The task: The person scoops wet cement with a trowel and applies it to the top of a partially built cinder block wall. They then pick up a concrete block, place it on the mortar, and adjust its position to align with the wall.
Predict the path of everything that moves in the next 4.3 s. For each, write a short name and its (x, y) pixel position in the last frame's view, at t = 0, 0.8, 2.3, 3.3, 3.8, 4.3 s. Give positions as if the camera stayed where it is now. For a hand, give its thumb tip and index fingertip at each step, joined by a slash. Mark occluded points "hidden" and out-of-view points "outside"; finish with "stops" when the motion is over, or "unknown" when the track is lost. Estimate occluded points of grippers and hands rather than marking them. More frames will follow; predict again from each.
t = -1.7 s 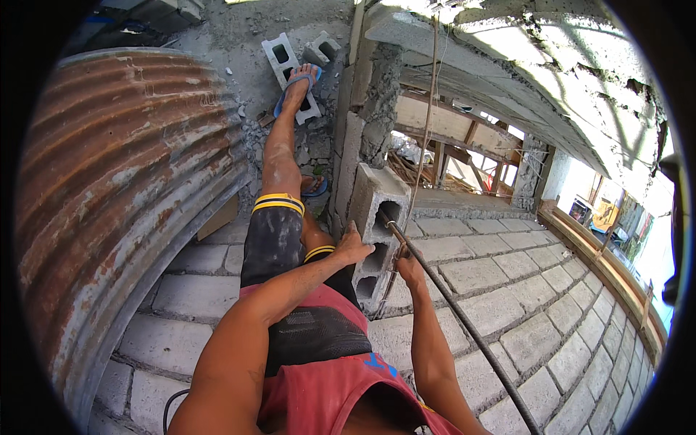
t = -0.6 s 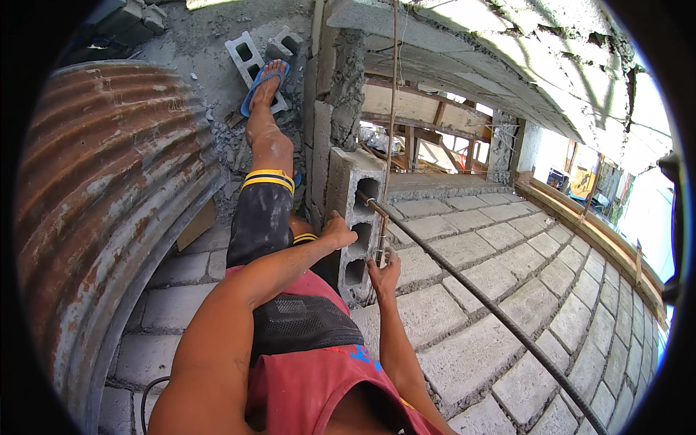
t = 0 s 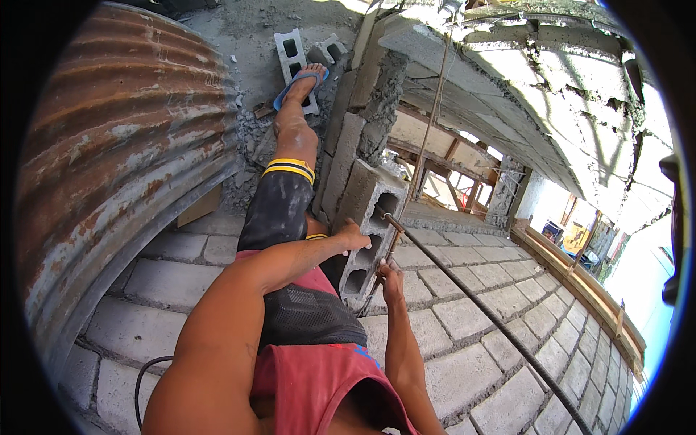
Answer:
grey three-hole concrete block: (369, 234) (368, 222) (365, 223) (362, 221) (380, 247) (357, 231)
left hand: (369, 246)/(348, 227) (383, 272)/(375, 255) (387, 264)/(373, 248) outside (407, 167)/(420, 174) (402, 182)/(403, 184)
right hand: (382, 262)/(379, 263) (375, 268)/(376, 262) (374, 268)/(373, 263) (363, 271)/(366, 269) (395, 297)/(404, 295) outside/(503, 429)

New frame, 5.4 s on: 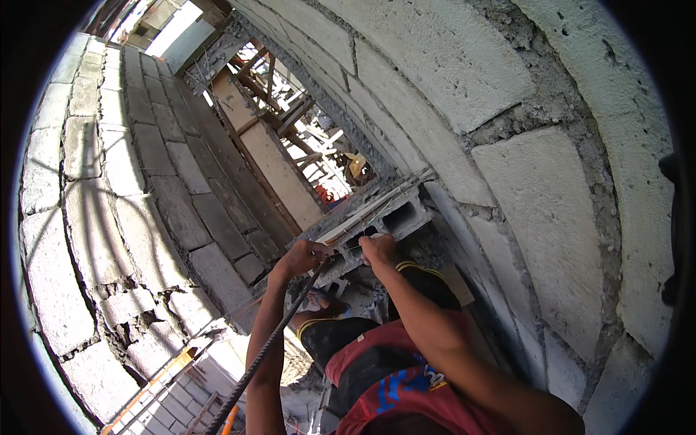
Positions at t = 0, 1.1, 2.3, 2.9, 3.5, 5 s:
grey three-hole concrete block: (370, 234) (374, 227) (361, 233) (368, 240) (370, 235) (379, 223)
left hand: (324, 258)/(331, 252) (356, 214)/(364, 203) (287, 253)/(267, 254) (334, 292)/(318, 288) (329, 273)/(319, 271) (336, 265)/(325, 264)
right hand: (363, 238)/(364, 246) (379, 227)/(378, 227) (419, 238)/(417, 235) (425, 221)/(435, 208) (420, 214)/(425, 205) (428, 199)/(437, 191)

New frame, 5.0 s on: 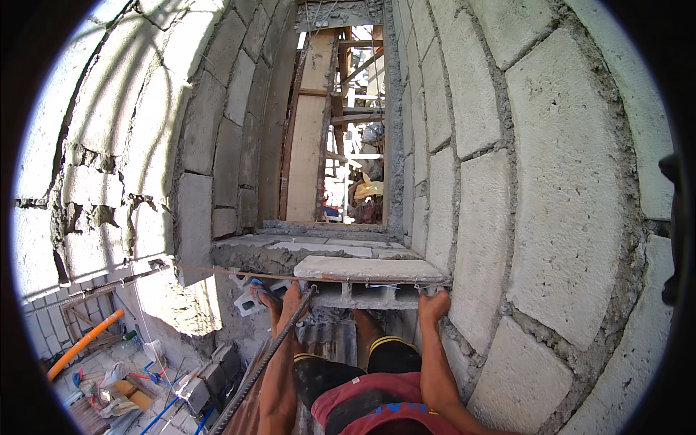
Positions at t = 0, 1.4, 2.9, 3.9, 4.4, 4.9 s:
left hand: (310, 290)/(301, 280) (300, 280)/(306, 277) (307, 284)/(296, 279) (284, 304)/(280, 292) (308, 275)/(302, 268) (310, 283)/(303, 279)
right hand: (424, 293)/(435, 291) (431, 287)/(441, 286) (424, 311)/(439, 301) (435, 286)/(439, 278) (441, 280)/(453, 275) (426, 289)/(436, 290)

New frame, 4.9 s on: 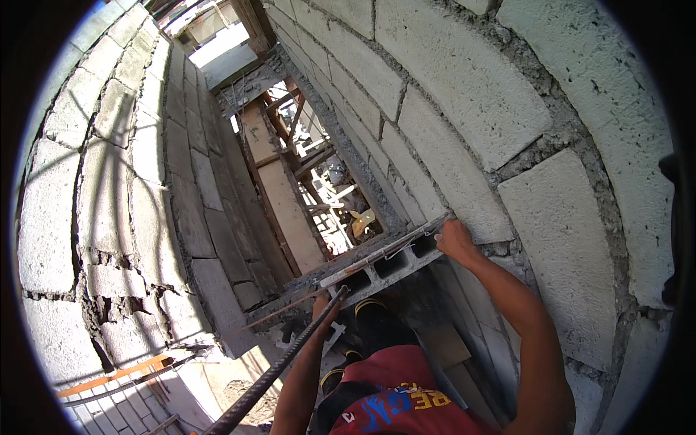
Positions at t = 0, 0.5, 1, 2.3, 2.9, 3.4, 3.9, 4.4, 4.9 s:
right hand: (439, 238)/(448, 234) (446, 248)/(455, 242) (448, 248)/(457, 245) (438, 240)/(446, 231) (441, 236)/(447, 227) (431, 262)/(446, 263) (439, 254)/(450, 246) (445, 248)/(457, 243) (449, 246)/(455, 246)

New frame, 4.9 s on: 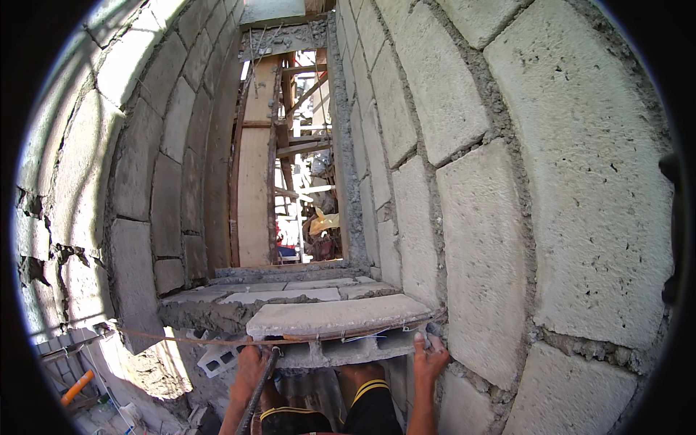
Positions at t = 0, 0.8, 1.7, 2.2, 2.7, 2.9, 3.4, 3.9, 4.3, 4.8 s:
pointed steel masonry trowel: hidden hidden hidden hidden (105, 313) (105, 313) (101, 292) (211, 376) (351, 336) (359, 308)
left hand: (270, 345)/(261, 340) (272, 350)/(260, 338) (236, 384)/(235, 390) (226, 417)/(216, 403) (263, 426)/(247, 417) (233, 414)/(218, 411) (178, 407)/(178, 402) (151, 381)/(154, 374) (246, 363)/(247, 343) (242, 364)/(245, 339)
right hand: (419, 336)/(424, 335) (432, 336)/(441, 326) (394, 404)/(399, 397) (372, 419)/(383, 411) (307, 399)/(299, 385) (207, 411)/(200, 398) (107, 325)/(98, 308) (194, 417)/(205, 417) (323, 348)/(330, 346) (333, 317)/(346, 314)

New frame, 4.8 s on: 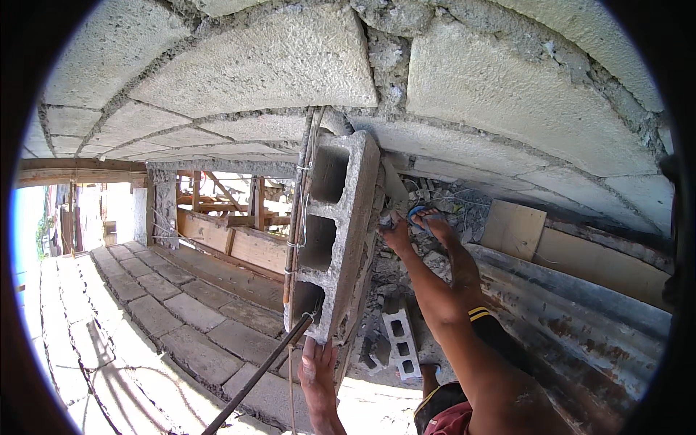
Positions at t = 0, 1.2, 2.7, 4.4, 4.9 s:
pointed steel masonry trowel: (394, 194) (383, 248) (372, 280) hidden (471, 193)
left hand: (302, 358)/(312, 336) (306, 363)/(309, 334) (308, 351)/(315, 327) (311, 361)/(312, 335) (318, 342)/(319, 331)
right hand: (380, 228)/(385, 212) (371, 288)/(373, 277) (362, 305)/(362, 298) (384, 296)/(399, 283) (428, 247)/(432, 238)

